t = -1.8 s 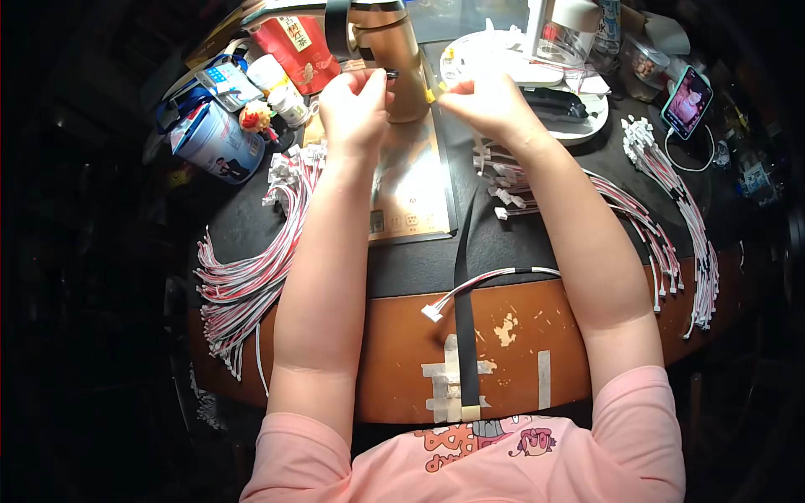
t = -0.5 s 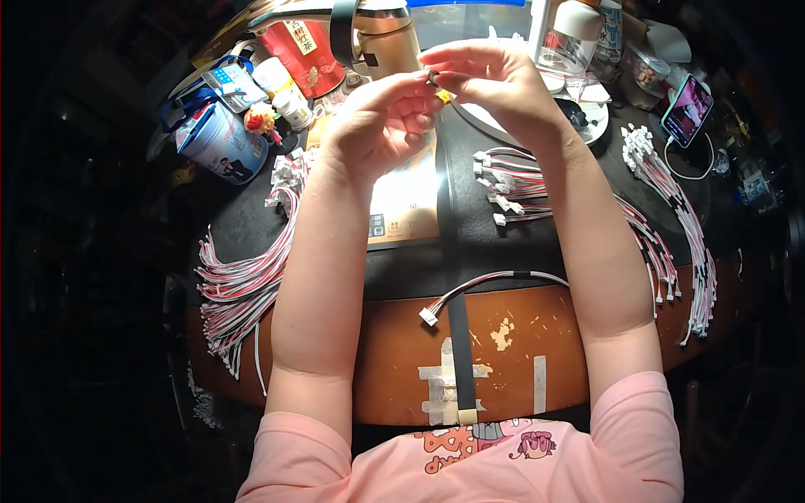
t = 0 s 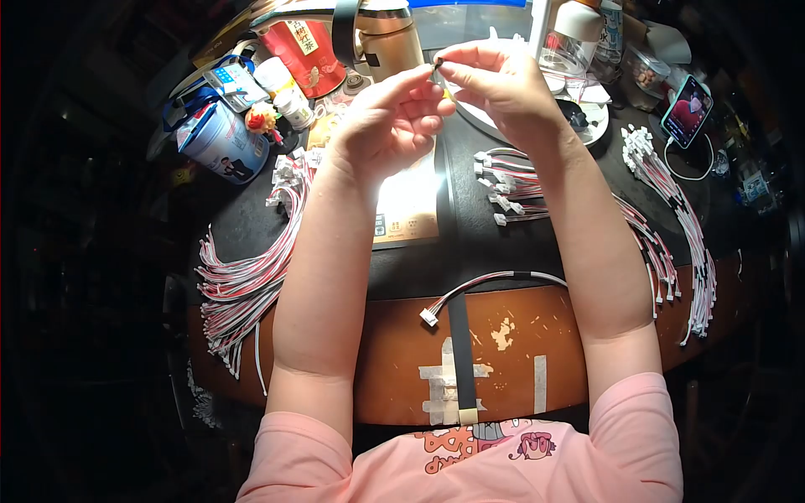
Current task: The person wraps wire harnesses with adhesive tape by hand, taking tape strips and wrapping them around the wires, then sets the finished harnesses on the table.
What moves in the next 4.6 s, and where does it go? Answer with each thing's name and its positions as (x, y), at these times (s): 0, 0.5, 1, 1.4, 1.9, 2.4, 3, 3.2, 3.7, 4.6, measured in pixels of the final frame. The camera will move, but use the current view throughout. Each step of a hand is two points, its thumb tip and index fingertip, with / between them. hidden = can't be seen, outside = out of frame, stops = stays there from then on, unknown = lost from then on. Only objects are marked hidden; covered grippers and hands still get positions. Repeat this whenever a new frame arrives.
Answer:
black tape roll: (346, 31) (346, 31) (346, 31) (346, 31) (351, 13) (277, 25) (253, 24) (258, 18) (354, 14) hidden
small black tape piece: (436, 65) (435, 74) (433, 80) (433, 78) (445, 57) (446, 48) (439, 51) (441, 50) (442, 46) outside
left hand: (421, 78)/(435, 91) (425, 81)/(419, 70) (425, 94)/(425, 85) (421, 91)/(422, 90) (353, 31)/(327, 21) (290, 24)/(272, 29) (244, 28)/(236, 38) (252, 23)/(243, 31) (362, 25)/(335, 17) unknown
right hand: (443, 78)/(432, 63) (443, 78)/(440, 71) (439, 77)/(433, 80) (439, 84)/(438, 79) (459, 56)/(453, 55) (457, 50)/(454, 47) (455, 51)/(445, 54) (457, 51)/(449, 53) (453, 43)/(447, 42) outside

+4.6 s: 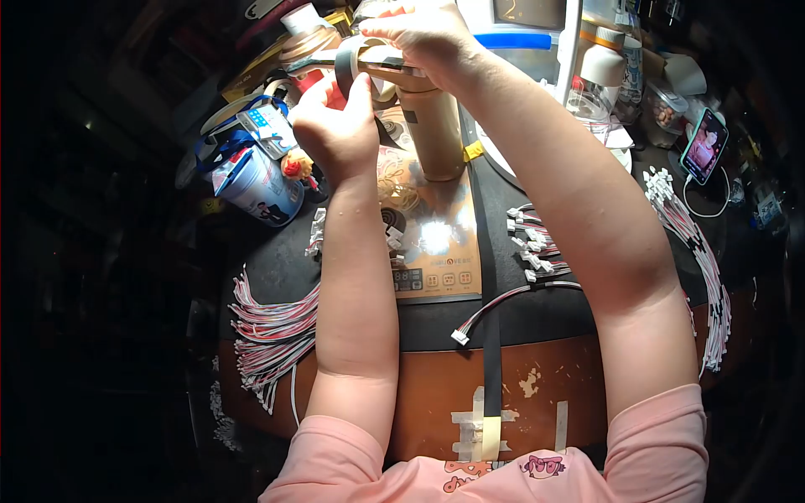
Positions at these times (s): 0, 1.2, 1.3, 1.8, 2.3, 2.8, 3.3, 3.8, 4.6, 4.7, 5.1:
small black tape piece: (357, 28) (352, 48) (351, 47) (342, 49) (350, 45) (348, 45) (346, 44) hidden hidden hidden hidden
right hand: (370, 21)/(369, 34) (354, 49)/(371, 46) (357, 50)/(373, 44) (345, 53)/(362, 44) (363, 24)/(360, 32) (354, 36)/(360, 38) (376, 36)/(385, 29) (351, 52)/(355, 38) (364, 52)/(370, 34) (367, 55)/(371, 41) (367, 85)/(369, 80)

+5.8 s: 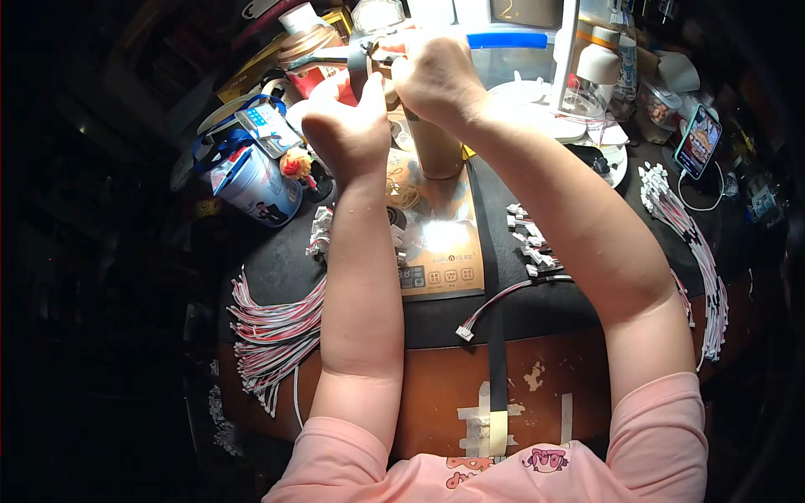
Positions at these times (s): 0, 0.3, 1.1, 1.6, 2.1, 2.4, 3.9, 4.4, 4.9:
black tape roll: (360, 67) (358, 68) (368, 68) (382, 90) (396, 113) stops
red and white wire harness: (541, 279) (541, 279) (541, 279) (541, 279) (540, 308) (563, 411) stops
left hand: (374, 82)/(353, 81) (373, 83)/(354, 81) (385, 83)/(365, 85) (466, 96)/(411, 69) (456, 354)/(448, 348) (474, 435)/(472, 435) (480, 436)/(481, 438) stops
right hand: (390, 77)/(391, 76) (380, 83)/(377, 81) (411, 97)/(389, 73) (603, 252)/(598, 237) (585, 310)/(590, 307) (607, 406)/(607, 404) (645, 395)/(643, 393) stops

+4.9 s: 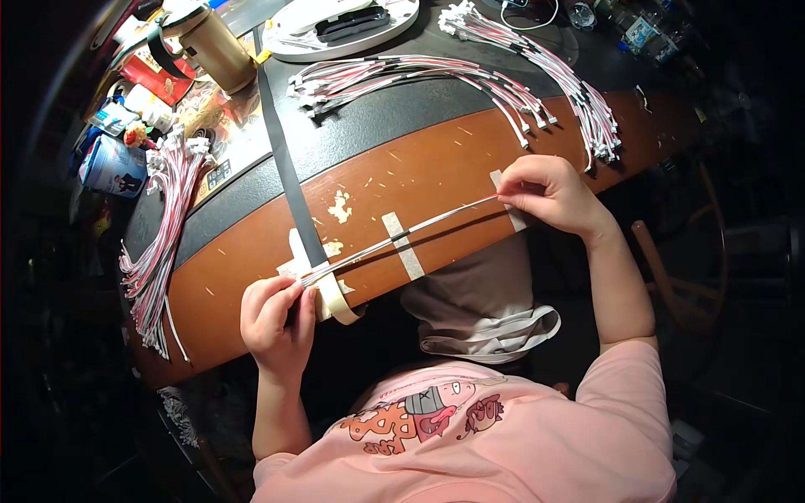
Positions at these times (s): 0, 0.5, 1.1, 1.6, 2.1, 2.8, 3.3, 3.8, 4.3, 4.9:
red and white wire harness: (401, 235) (402, 237) (285, 187) (304, 175) (268, 146) (281, 163) (282, 163) (283, 162) (286, 159) (301, 178)
long black tape strip on backing: (286, 172) (286, 172) (286, 172) (286, 172) (286, 172) (302, 194) (302, 190) (303, 190) (297, 202) (297, 202)
small black tape piece: hidden hidden hidden hidden hidden (292, 175) (291, 171) (293, 170) (287, 149) (302, 164)
left hand: (309, 293)/(300, 290) (305, 298)/(300, 291) (275, 190)/(270, 167) (295, 176)/(296, 169) (269, 151)/(273, 150) (281, 162)/(293, 169) unknown
right hand: (508, 199)/(501, 194) (515, 197)/(514, 198) (322, 172)/(328, 169) (313, 170)/(314, 165) (310, 196)/(305, 175) (305, 179)/(301, 167) (303, 175)/(300, 165) (304, 175)/(302, 167) (294, 159)/(297, 153) (310, 165)/(304, 132)

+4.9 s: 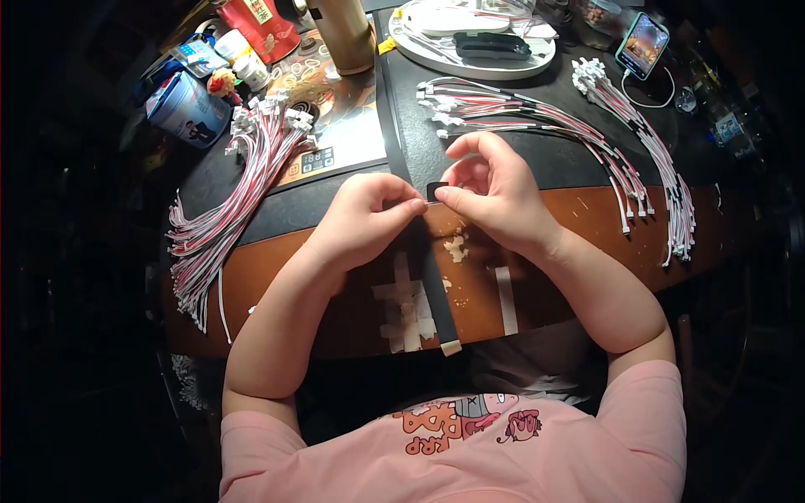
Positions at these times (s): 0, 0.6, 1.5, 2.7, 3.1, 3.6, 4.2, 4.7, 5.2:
left hand: (416, 207)/(413, 213) (417, 209)/(418, 213) (422, 202)/(430, 195) (420, 203)/(421, 202) (420, 203)/(419, 208) (430, 207)/(431, 187) (425, 206)/(422, 181) (425, 204)/(421, 185) (406, 193)/(401, 178)
right hand: (445, 196)/(447, 158) (441, 197)/(442, 168) (450, 202)/(460, 199) (449, 200)/(452, 194) (447, 202)/(449, 196) (454, 199)/(457, 204) (452, 200)/(450, 199) (454, 198)/(449, 196) (453, 198)/(450, 192)

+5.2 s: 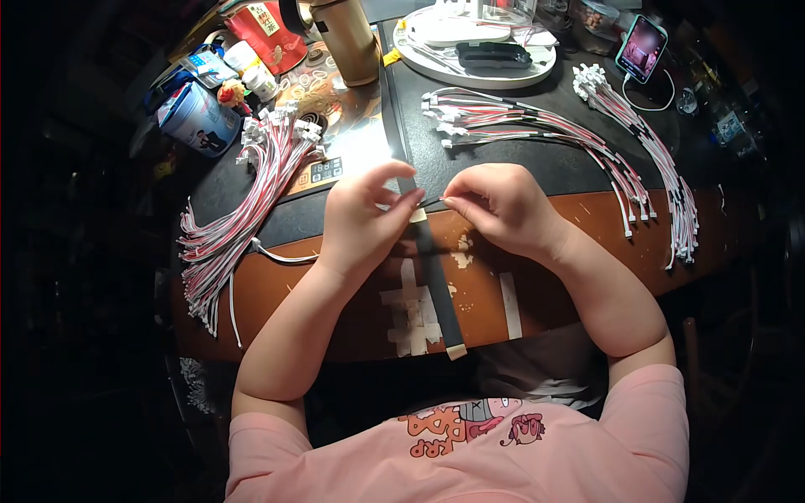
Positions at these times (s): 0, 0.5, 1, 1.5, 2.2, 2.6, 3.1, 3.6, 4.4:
red and white wire harness: (430, 202) (433, 201) (448, 212) (549, 148) (551, 133) (547, 131) (535, 128) (534, 138) (534, 138)
red and white wire harness: hidden hidden hidden hidden hidden hidden (253, 184) (290, 183) (478, 323)
left hand: (412, 201)/(407, 187) (423, 212)/(421, 204) (433, 216)/(427, 213) (382, 164)/(382, 132) (323, 213)/(322, 216) (305, 208)/(301, 207) (278, 165)/(269, 161) (297, 191)/(295, 186) (374, 243)/(371, 228)
right hand: (457, 205)/(454, 200) (460, 201)/(456, 193) (460, 207)/(457, 202) (592, 167)/(591, 177) (594, 147)/(602, 152) (595, 147)/(601, 145) (590, 152)/(590, 147) (547, 163)/(543, 153) (421, 235)/(413, 256)

